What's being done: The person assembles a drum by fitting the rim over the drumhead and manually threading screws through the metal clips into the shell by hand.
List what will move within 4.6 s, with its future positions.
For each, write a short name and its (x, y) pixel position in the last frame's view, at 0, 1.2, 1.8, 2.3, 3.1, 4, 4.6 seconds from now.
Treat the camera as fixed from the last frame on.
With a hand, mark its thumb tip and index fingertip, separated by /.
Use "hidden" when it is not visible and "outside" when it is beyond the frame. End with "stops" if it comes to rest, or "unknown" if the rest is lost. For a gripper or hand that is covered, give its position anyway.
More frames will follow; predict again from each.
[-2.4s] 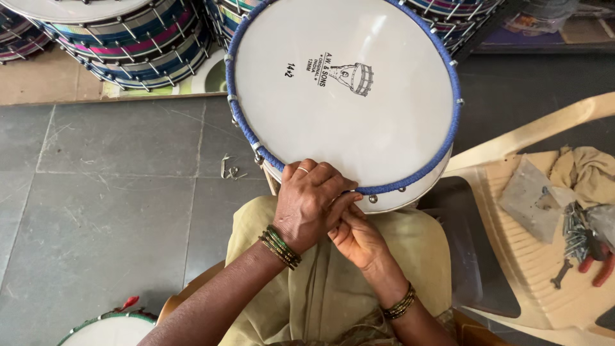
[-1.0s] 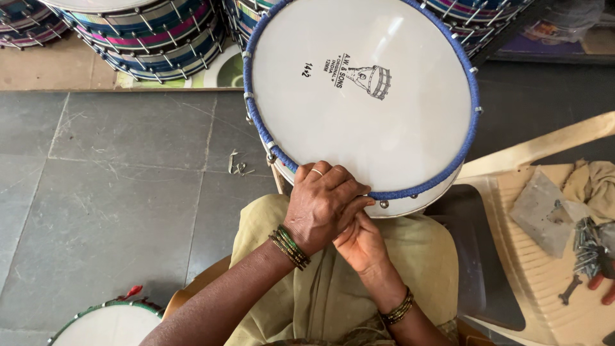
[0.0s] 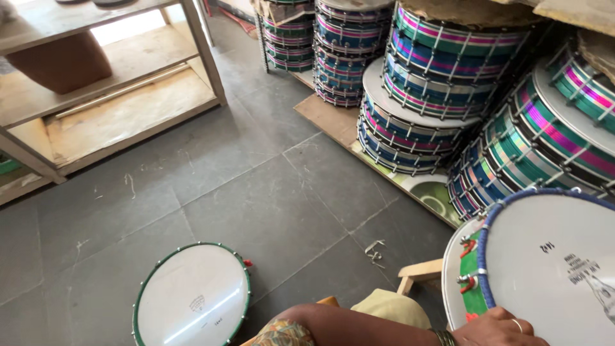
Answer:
white drum with blue rim: (572, 284) (572, 276) outside outside outside stops
left hand: outside (519, 336)/(536, 332) outside outside stops
right hand: (386, 220)/(372, 214) (411, 237)/(395, 230) outside outside outside outside outside

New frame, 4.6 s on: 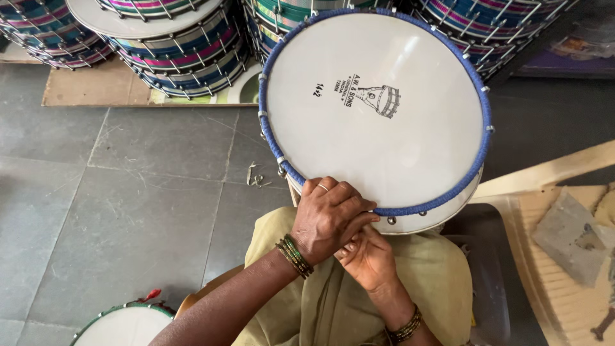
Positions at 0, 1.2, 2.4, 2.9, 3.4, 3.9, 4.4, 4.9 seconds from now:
white drum with blue rim: (375, 110) (373, 104) (373, 108) (372, 116) (376, 113) (386, 114) (386, 120) (395, 123)
small silver nut: hidden hidden hidden hidden hidden hidden outside (555, 210)
left hand: (374, 220)/(369, 205) (373, 218)/(369, 204) (361, 215)/(373, 198) (371, 226)/(372, 201) (383, 221)/(371, 197) (389, 220)/(381, 195) (390, 221)/(382, 197) (404, 228)/(397, 202)
right hand: (367, 222)/(362, 229) (366, 216)/(362, 226) (363, 253)/(359, 257) (546, 265)/(544, 267) (579, 236)/(578, 239) (585, 239)/(586, 244) outside (610, 175)/(602, 164)

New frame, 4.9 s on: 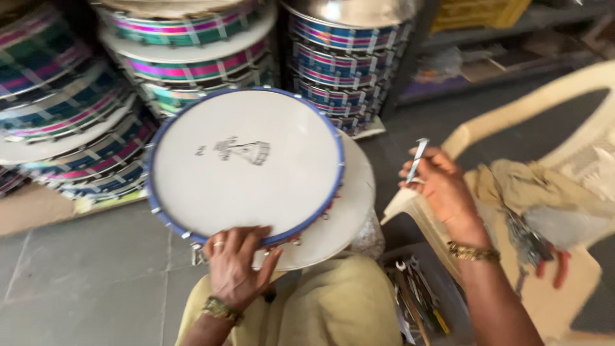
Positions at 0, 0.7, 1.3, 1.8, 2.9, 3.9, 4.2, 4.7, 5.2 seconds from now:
metal hook bolt: (417, 161) (240, 181) (239, 177) (234, 177) (238, 179) stops
small silver nut: (422, 199) (253, 188) (258, 181) (253, 180) (253, 187) (259, 189) stops
left hand: (278, 250)/(267, 229) (241, 176)/(247, 172) (242, 176)/(245, 171) (238, 175)/(241, 169) (245, 174)/(246, 176) (252, 179)/(249, 181) (253, 177)/(247, 183) (252, 182)/(246, 179) (253, 179)/(251, 177)
right hand: (422, 162)/(415, 156) (256, 192)/(250, 188) (268, 185)/(259, 168) (272, 183)/(262, 184) (258, 194)/(258, 187) (255, 195)/(258, 183) (252, 199)/(256, 187) (254, 195)/(257, 184) (253, 196)/(259, 189)

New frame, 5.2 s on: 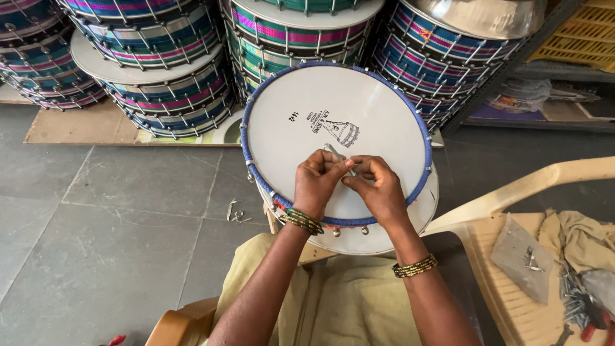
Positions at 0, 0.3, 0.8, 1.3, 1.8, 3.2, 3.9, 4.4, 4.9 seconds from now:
metal hook bolt: (339, 159) (342, 161) (335, 155) (348, 153) (369, 166) (360, 224) (338, 226) (328, 220) (329, 226)
left hand: (350, 162)/(345, 159) (349, 163)/(345, 161) (346, 158)/(341, 160) (355, 170)/(348, 169) (356, 170)/(349, 161) (335, 226)/(340, 236) (325, 244)/(332, 233) (324, 246)/(330, 235) (323, 249)/(329, 237)
right hand: (346, 178)/(353, 173) (346, 177)/(350, 172) (345, 179)/(351, 172) (362, 159)/(360, 161) (369, 161)/(368, 165) (364, 224)/(361, 220) (338, 230)/(340, 222) (336, 224)/(346, 221) (335, 224)/(333, 210)

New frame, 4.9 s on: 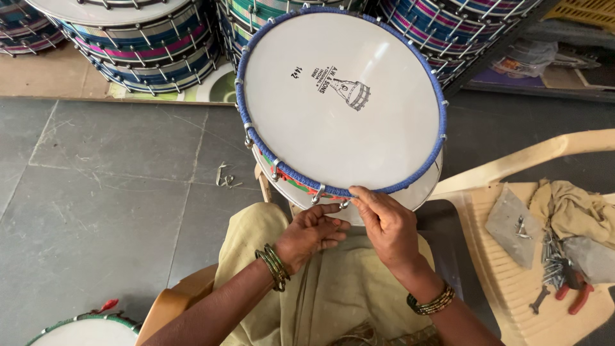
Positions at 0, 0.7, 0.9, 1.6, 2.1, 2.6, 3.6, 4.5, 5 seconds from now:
metal hook bolt: (347, 201) (355, 194) (355, 194) (360, 200) hidden hidden hidden hidden hidden
small silver nut: hidden (364, 260) (344, 276) (346, 218) hidden hidden hidden hidden hidden
left hand: (336, 224)/(341, 210) (334, 227)/(330, 223) (345, 228)/(339, 222) (370, 204)/(365, 194) (367, 201)/(363, 190) stops
right hand: (356, 200)/(354, 185) (358, 240)/(356, 245) (342, 273)/(339, 264) (353, 221)/(350, 217) (347, 216)/(341, 206) (348, 212)/(333, 204) (347, 209)/(338, 203) (351, 212)/(341, 205) (352, 214)/(342, 207)

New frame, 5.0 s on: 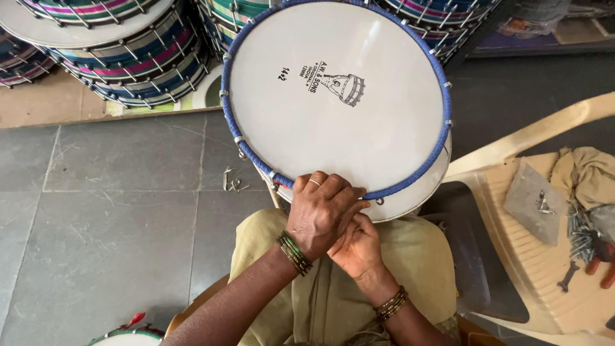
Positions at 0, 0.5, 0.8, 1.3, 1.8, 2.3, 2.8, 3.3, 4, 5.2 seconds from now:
right hand: (355, 212)/(344, 206) (354, 205)/(351, 218) (352, 206)/(349, 221) (356, 210)/(345, 215) (360, 207)/(350, 215) (355, 212)/(348, 217) (356, 207)/(347, 218) (355, 209)/(356, 226) (355, 210)/(357, 219) (356, 205)/(351, 214)

